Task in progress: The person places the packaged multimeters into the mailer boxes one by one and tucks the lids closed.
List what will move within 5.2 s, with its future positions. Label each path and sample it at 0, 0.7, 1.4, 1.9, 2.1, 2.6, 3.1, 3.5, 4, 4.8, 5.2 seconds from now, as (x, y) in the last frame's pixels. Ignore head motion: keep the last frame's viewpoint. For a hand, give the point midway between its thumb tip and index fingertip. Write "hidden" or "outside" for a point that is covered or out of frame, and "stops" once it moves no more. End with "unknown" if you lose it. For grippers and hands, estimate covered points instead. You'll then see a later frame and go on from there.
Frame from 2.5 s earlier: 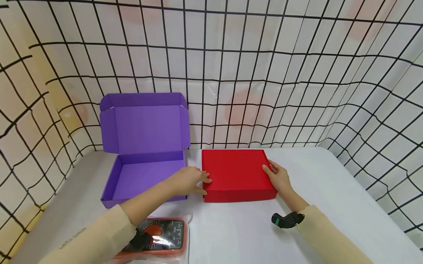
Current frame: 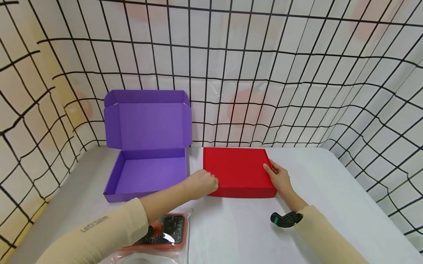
left hand: (211, 186) (210, 177) (193, 194) (183, 200) (180, 203) (179, 205) (174, 212) (170, 220) (164, 230) (158, 232) (158, 232)
right hand: (270, 161) (269, 146) (210, 148) (186, 160) (184, 165) (186, 167) stops

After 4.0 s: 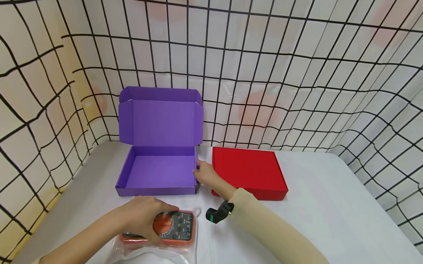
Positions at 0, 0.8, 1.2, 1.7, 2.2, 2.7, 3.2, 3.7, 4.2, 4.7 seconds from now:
orange multimeter in plastic bag: (158, 231) (157, 230) (157, 231) (152, 225) (148, 191) (160, 160) (160, 159) (161, 164) (162, 168) (162, 170)
left hand: (175, 227) (168, 228) (168, 228) (161, 221) (159, 187) (169, 159) (170, 157) (170, 162) (171, 166) (171, 166)

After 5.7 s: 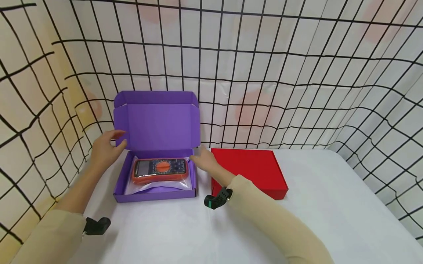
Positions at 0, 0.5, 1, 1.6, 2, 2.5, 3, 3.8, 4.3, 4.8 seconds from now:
purple mailer box: (157, 150) (157, 149) (157, 149) (157, 149) (157, 150) (157, 150) (156, 154) (155, 158) (154, 170) (155, 174)
left hand: (128, 136) (118, 128) (128, 129) (130, 130) (127, 130) (119, 129) (113, 137) (111, 147) (113, 152) (120, 165)
right hand: (200, 150) (203, 133) (196, 131) (194, 133) (195, 134) (197, 136) (198, 143) (201, 149) (198, 151) (196, 160)

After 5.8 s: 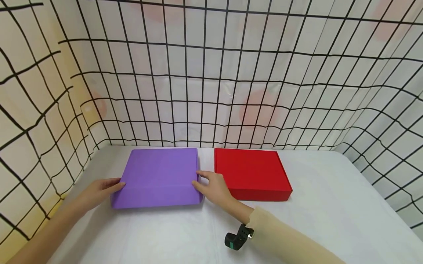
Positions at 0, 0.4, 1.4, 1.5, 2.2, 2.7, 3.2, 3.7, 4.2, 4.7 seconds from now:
left hand: (126, 181) (124, 192) (122, 200) (122, 200) (128, 181) stops
right hand: (198, 176) (200, 187) (201, 189) (201, 190) (193, 187) stops

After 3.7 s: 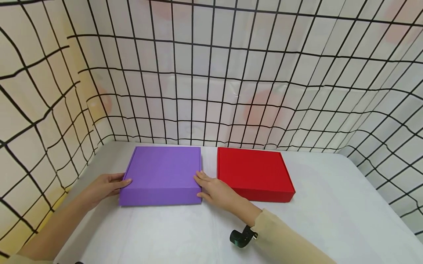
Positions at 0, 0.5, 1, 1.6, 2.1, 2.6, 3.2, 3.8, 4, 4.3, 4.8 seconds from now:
right hand: (199, 186) (199, 185) (199, 185) (200, 186) (195, 176) (198, 167) stops

